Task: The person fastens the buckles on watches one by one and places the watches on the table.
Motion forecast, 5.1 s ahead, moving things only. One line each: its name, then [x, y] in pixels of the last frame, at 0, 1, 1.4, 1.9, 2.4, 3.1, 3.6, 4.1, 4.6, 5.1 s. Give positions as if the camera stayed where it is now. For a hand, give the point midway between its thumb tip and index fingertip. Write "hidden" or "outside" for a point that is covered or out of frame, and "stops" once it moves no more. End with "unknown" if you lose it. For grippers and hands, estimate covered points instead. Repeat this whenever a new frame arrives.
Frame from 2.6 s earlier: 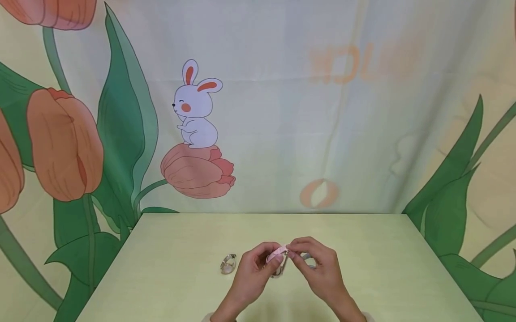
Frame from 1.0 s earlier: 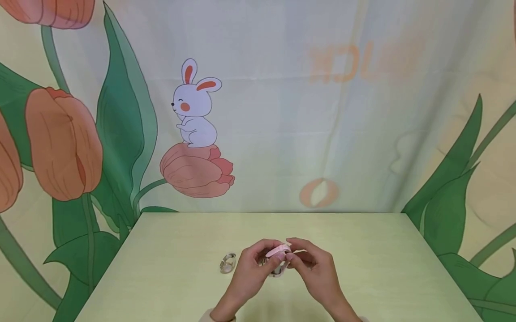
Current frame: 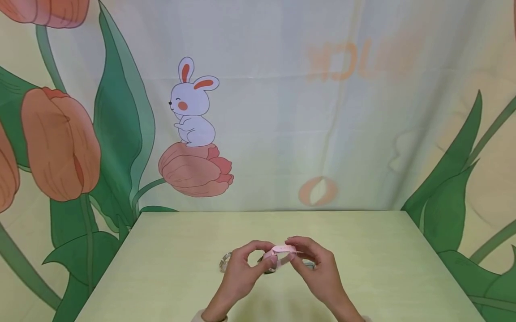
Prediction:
pink-strap wristwatch: [281, 255] [278, 260] [277, 260] [276, 260] [276, 263] [278, 263] [279, 263] [279, 265] [279, 267] [278, 259]
right hand: [279, 238] [275, 245] [275, 246] [276, 246] [275, 249] [276, 248] [276, 247] [275, 249] [277, 248] [276, 242]

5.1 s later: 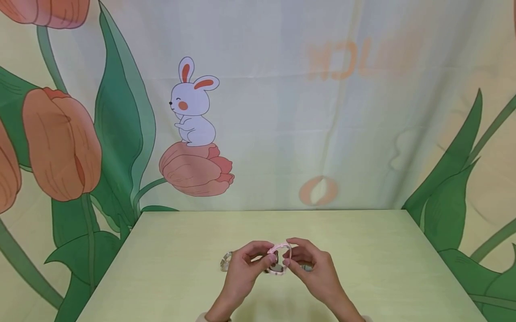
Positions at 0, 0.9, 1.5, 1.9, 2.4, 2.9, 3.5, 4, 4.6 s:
pink-strap wristwatch: [278, 259] [278, 261] [278, 260] [275, 245] [272, 233] [270, 232] [268, 236] stops
left hand: [268, 241] [265, 242] [265, 242] [262, 231] [258, 220] [256, 219] [256, 225] stops
right hand: [276, 241] [277, 243] [277, 243] [275, 229] [271, 218] [269, 220] [267, 225] stops

